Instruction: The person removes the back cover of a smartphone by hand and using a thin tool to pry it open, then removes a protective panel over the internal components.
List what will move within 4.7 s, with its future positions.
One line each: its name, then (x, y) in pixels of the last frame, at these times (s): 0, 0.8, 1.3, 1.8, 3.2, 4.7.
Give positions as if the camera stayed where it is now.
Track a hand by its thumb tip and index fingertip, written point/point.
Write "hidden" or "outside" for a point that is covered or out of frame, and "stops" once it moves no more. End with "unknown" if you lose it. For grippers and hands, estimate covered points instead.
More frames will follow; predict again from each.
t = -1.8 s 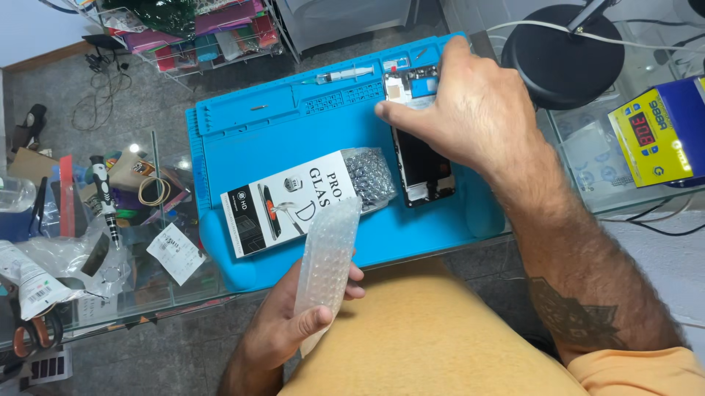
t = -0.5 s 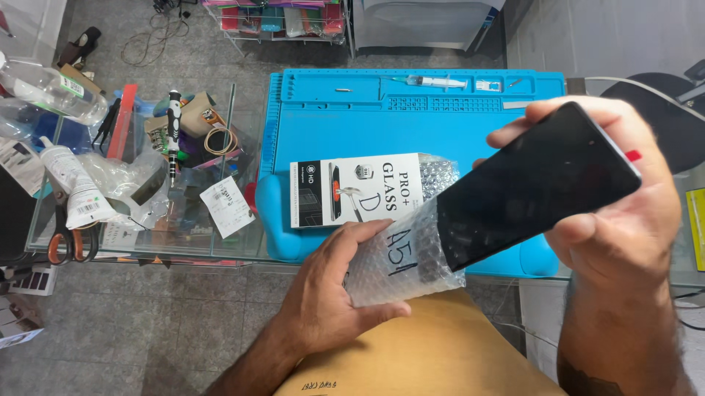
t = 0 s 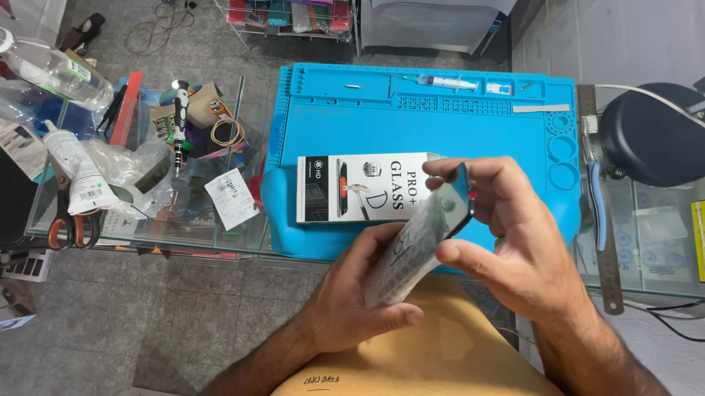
black phone screen assembly: (424, 240) (389, 275) (375, 285) (299, 278) (140, 121) (166, 115)
bubble wrap sleeve marked A51: (413, 251) (370, 272) (329, 283) (195, 279) (131, 119) (212, 101)
white Pro+ Glass box: (362, 188) (362, 188) (362, 188) (362, 188) (362, 188) (353, 143)
clear bubble wrap sleeve: (441, 182) (441, 182) (441, 182) (441, 182) (441, 182) (570, 176)
left hand: (420, 315)/(408, 229) (398, 323)/(415, 243) (378, 272)/(388, 292) (322, 267)/(330, 232) (157, 123)/(118, 106) (350, 193)/(301, 126)
right hand: (445, 250)/(444, 172) (496, 268)/(447, 173) (443, 217)/(440, 155) (404, 254)/(400, 255) (495, 234)/(485, 215) (641, 209)/(638, 190)

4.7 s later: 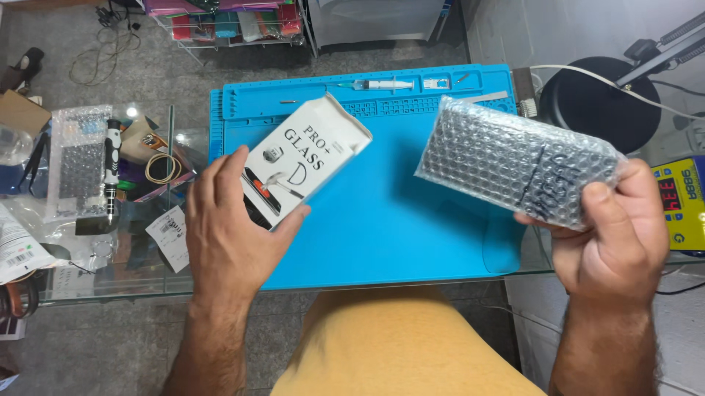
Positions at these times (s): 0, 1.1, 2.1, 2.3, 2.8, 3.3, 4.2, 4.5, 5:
white Pro+ Glass box: (300, 157) (288, 148) stops
clear bubble wrap sleeve: (520, 163) (323, 202) (209, 182) (223, 185) (238, 190) stops
white smartphone with red sticker: (520, 163) (322, 210) (414, 206) (414, 199) (411, 206) (405, 222) (413, 231) (356, 260) (361, 255)
left hand: (305, 210)/(239, 149) (234, 226)/(303, 137) (187, 169)/(71, 153) (216, 164)/(141, 128) (234, 169)/(209, 154) (346, 232)/(338, 204) (358, 247)/(357, 240) (349, 286)/(368, 239) (392, 239)/(397, 220)
right hand: (590, 187)/(586, 167) (395, 239)/(399, 230) (466, 195)/(442, 170) (466, 194)/(442, 172) (467, 198)/(440, 175) (459, 225)/(452, 189) (453, 219)/(448, 209) (406, 243)/(398, 228) (398, 246)/(436, 249)

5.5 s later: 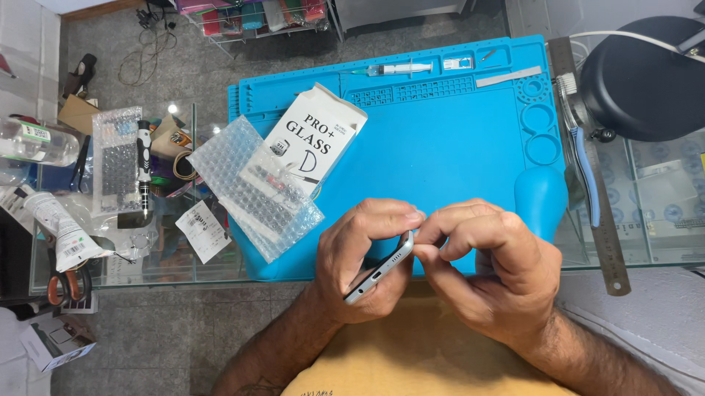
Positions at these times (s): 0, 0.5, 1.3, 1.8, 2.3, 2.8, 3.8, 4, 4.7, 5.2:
white smartphone with red sticker: (380, 265) (380, 272) (383, 274) (379, 226) (368, 211) (370, 213) (365, 221) (365, 235) (349, 217) (329, 214)
left hand: (406, 238)/(415, 224) (410, 244)/(416, 232) (407, 234)/(425, 199) (251, 270)/(390, 183) (419, 240)/(380, 203) (426, 249)/(387, 207) (424, 256)/(385, 207) (419, 263)/(374, 211) (379, 237)/(364, 196) (335, 224)/(356, 198)
right hand: (415, 250)/(450, 259) (425, 257)/(452, 258) (446, 237)/(433, 218) (451, 221)/(457, 206) (429, 243)/(412, 235) (422, 245)/(412, 237) (427, 254)/(417, 247) (424, 257)/(414, 248) (427, 257)/(414, 253) (401, 247)/(387, 245)

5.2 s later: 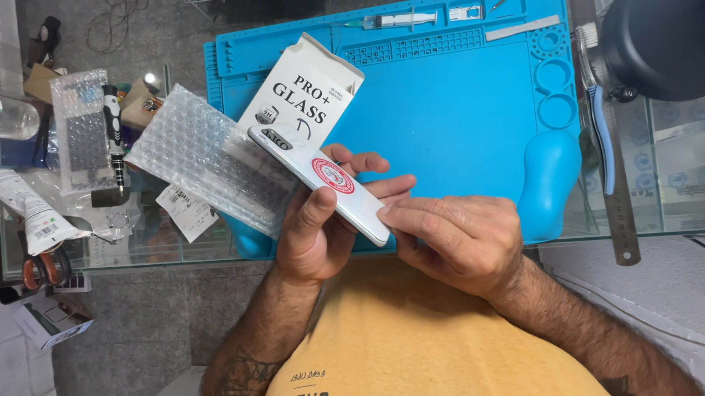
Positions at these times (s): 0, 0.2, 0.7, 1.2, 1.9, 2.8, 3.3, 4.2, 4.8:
white smartphone with red sticker: (322, 181) (320, 182) (320, 189) (332, 192) (408, 211) (362, 202) (395, 229) (400, 216) (407, 214)
left hand: (329, 192)/(351, 163) (323, 195)/(351, 165) (316, 196)/(350, 165) (311, 180)/(388, 167) (331, 198)/(436, 223) (399, 233)/(348, 166) (419, 246)/(405, 208) (433, 246)/(439, 238) (448, 245)/(456, 229)
right hand: (402, 216)/(386, 215) (399, 212)/(386, 212) (400, 220)/(386, 210) (395, 253)/(381, 235) (454, 240)/(447, 211) (399, 219)/(385, 209) (443, 259)/(422, 246) (454, 269)/(440, 252) (464, 261)/(447, 242)

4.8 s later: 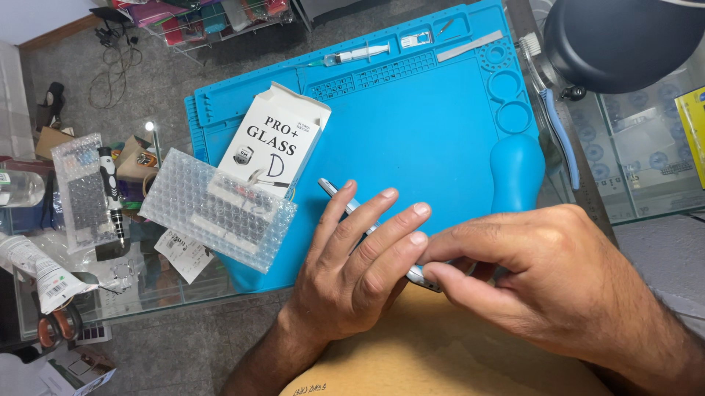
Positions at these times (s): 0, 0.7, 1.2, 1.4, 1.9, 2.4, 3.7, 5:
white smartphone with red sticker: (374, 233) (377, 233) (383, 239) (394, 243) stops
left hand: (416, 258)/(417, 243) (416, 260)/(420, 242) (415, 267)/(426, 250) (433, 265)/(441, 246) (427, 253)/(446, 235) (427, 252)/(445, 233) (431, 248)/(440, 238) (423, 254)/(427, 240)
right hand: (433, 271)/(416, 255) (436, 275)/(426, 255) (450, 280)/(427, 263) (459, 278)/(444, 275) (467, 269)/(489, 283) (471, 271)/(501, 278) (463, 267)/(458, 262) (465, 255)/(449, 249)

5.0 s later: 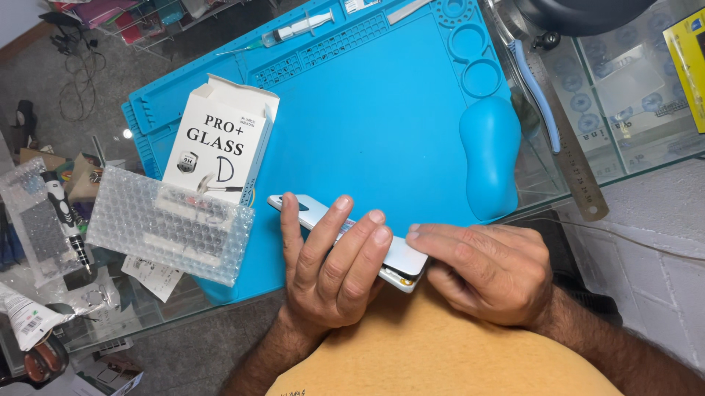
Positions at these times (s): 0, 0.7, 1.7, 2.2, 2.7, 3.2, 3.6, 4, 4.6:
white smartphone with red sticker: (350, 239) (343, 237) (300, 259) (276, 273) (257, 263) (242, 258) (255, 255) (262, 256) (273, 256)
left hand: (384, 251)/(383, 237) (385, 263)/(374, 237) (316, 285)/(286, 278) (325, 299)/(233, 279) (298, 286)/(221, 240) (276, 281)/(209, 237) (266, 283)/(216, 223) (267, 289)/(231, 222) (282, 295)/(248, 225)
right hand: (432, 244)/(414, 240) (431, 251)/(410, 239) (353, 289)/(344, 249) (332, 301)/(327, 249) (316, 247)/(308, 232) (312, 239)/(299, 222) (339, 239)/(319, 216) (341, 248)/(329, 218) (332, 203)/(294, 194)

